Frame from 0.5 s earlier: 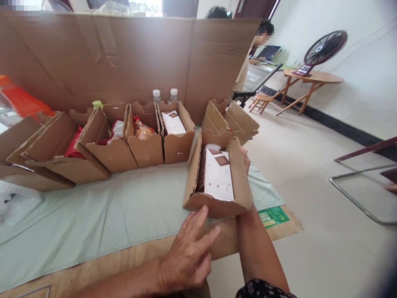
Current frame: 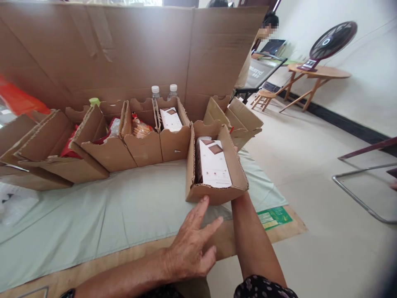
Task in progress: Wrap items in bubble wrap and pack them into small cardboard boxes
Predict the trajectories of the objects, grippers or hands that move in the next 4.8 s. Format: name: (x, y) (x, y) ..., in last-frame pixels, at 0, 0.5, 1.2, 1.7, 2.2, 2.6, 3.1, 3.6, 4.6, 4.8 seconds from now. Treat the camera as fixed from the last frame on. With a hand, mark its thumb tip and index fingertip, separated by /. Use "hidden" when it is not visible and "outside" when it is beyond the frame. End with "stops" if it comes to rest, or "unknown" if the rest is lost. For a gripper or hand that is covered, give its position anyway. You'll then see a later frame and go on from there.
cardboard box with white carton: (215, 166) (213, 149) (206, 129) stops
cardboard box with white carton: (172, 129) (172, 129) (172, 129) (173, 149) (220, 213) (143, 166) (132, 170) stops
narrow bubble wrap strip: hidden hidden hidden hidden hidden hidden outside outside (166, 293) (170, 275)
left hand: (205, 247)/(223, 218) (225, 219)/(233, 188) (206, 207)/(211, 185) (146, 224)/(151, 207) (169, 233)/(163, 197) (117, 203)/(103, 180) (27, 199)/(19, 189) (27, 249)/(32, 235) outside/(144, 277) outside/(161, 276)

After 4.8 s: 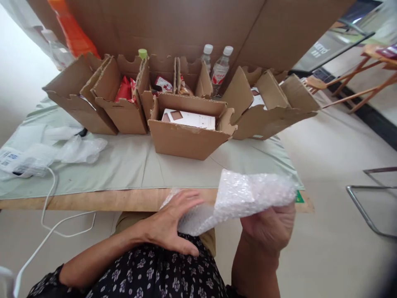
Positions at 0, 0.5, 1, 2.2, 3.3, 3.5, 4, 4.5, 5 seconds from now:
narrow bubble wrap strip: (233, 201) (225, 187) (224, 187) (227, 186) (217, 193) (220, 205) (213, 205) (257, 109) (227, 114)
left hand: (198, 247)/(206, 209) (213, 204)/(209, 193) (211, 213)/(210, 209) (209, 194)/(214, 192) (220, 199)/(216, 187) (220, 200)/(217, 192) (212, 206)/(212, 198) (190, 180)/(194, 176) (189, 181)/(195, 179)
right hand: (261, 197)/(258, 183) (256, 161)/(266, 151) (227, 223)/(227, 210) (231, 209)/(235, 201) (222, 204)/(218, 198) (238, 205)/(235, 193) (216, 204)/(213, 195) (270, 113)/(269, 107) (229, 114)/(235, 113)

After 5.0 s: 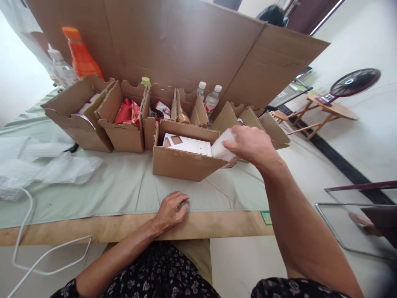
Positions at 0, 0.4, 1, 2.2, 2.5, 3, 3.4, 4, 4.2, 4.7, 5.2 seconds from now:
cardboard box with white carton: (188, 152) (188, 152) (188, 152) (180, 163) (219, 183) (211, 175) (207, 168) (211, 158) (215, 149) (213, 125) (213, 125)
narrow bubble wrap strip: (223, 146) (214, 147) hidden (210, 164) (244, 187) hidden hidden hidden hidden hidden hidden
left hand: (184, 204)/(190, 201) (184, 203)/(190, 201) (185, 203)/(190, 201) (163, 194)/(149, 171) (184, 217)/(178, 189) (189, 235)/(202, 218) (196, 235)/(212, 223) (208, 225)/(222, 208) (219, 207)/(227, 192) (224, 176)/(226, 164) (161, 191)/(166, 184)
right hand: (223, 143)/(227, 142) (214, 150)/(213, 146) (209, 150)/(206, 150) (207, 196)/(215, 183) (237, 207)/(241, 198) (242, 183)/(242, 169) (237, 165)/(233, 153) (238, 165)/(229, 153) (241, 166)/(230, 157) (242, 166)/(232, 159) (208, 152)/(208, 139)

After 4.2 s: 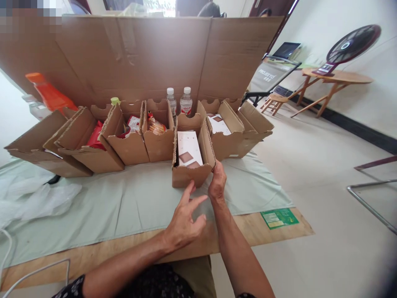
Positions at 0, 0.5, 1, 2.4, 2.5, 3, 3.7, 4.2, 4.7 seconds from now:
cardboard box with white carton: (192, 151) (189, 125) stops
cardboard box with orange snack bag: (159, 131) (159, 131) (159, 131) (186, 187) (180, 183) (168, 177) (173, 177) (170, 176) (182, 168)
left hand: (200, 216)/(207, 197) (206, 179)/(208, 164) (141, 207)/(146, 198) (152, 210)/(146, 189) (148, 212)/(140, 192) (139, 201)/(134, 189) (141, 201)/(138, 190) (141, 201)/(137, 188) (148, 200)/(144, 185)
right hand: (217, 165)/(209, 157) (220, 164)/(213, 158) (176, 157)/(175, 143) (204, 220)/(211, 203) (199, 212)/(205, 197) (210, 157)/(208, 142) (190, 139)/(189, 135) (202, 183)/(195, 180) (216, 167)/(210, 166)

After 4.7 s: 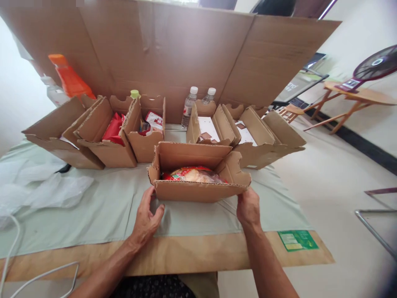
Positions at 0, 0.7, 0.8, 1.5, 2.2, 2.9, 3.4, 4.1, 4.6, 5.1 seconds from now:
cardboard box with orange snack bag: (197, 174) (196, 175) (197, 174) (201, 172) (207, 165) stops
wide bubble wrap sheet: (62, 190) (62, 190) (62, 190) (62, 190) (62, 190) (62, 190) (51, 194) (156, 221) (167, 225) (167, 225)
left hand: (161, 204)/(157, 187) (162, 202)/(158, 193) (162, 202)/(158, 193) (165, 209)/(159, 187) (148, 212)/(149, 192) (92, 231)/(96, 215) (71, 238)/(79, 219) (121, 227)/(125, 218) (160, 195)/(145, 171) (159, 199)/(150, 175)
right hand: (240, 180)/(230, 177) (229, 147)/(225, 150) (228, 146)/(226, 149) (233, 185)/(222, 186) (218, 207)/(217, 202) (152, 204)/(158, 197) (73, 180)/(71, 182) (192, 209)/(192, 208) (226, 204)/(233, 191) (242, 200)/(244, 190)

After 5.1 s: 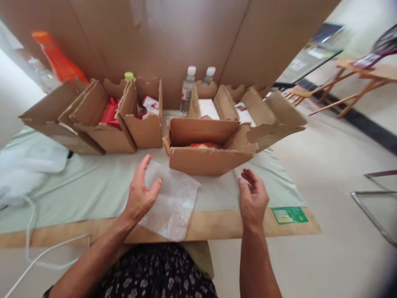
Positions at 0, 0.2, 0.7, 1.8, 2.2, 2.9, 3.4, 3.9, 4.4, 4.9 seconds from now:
wide bubble wrap sheet: (170, 200) (170, 200) (157, 210) (162, 206) (165, 200) (165, 215) (155, 205) (153, 201) (155, 198) (156, 202)
left hand: (159, 180)/(149, 157) (139, 180)/(133, 165) (139, 190)/(135, 171) (125, 220)/(140, 196) (143, 201)/(143, 185) (140, 191)/(143, 184) (155, 256)/(160, 234) (147, 227)/(155, 217) (150, 208)/(154, 197) (145, 214)/(152, 207)
right hand: (240, 179)/(242, 170) (215, 193)/(217, 185) (194, 185)/(195, 179) (195, 213)/(190, 214) (192, 206)/(193, 201) (183, 217)/(188, 201) (171, 223)/(166, 216) (168, 230)/(169, 205) (169, 224)/(163, 213) (164, 216)/(159, 207)

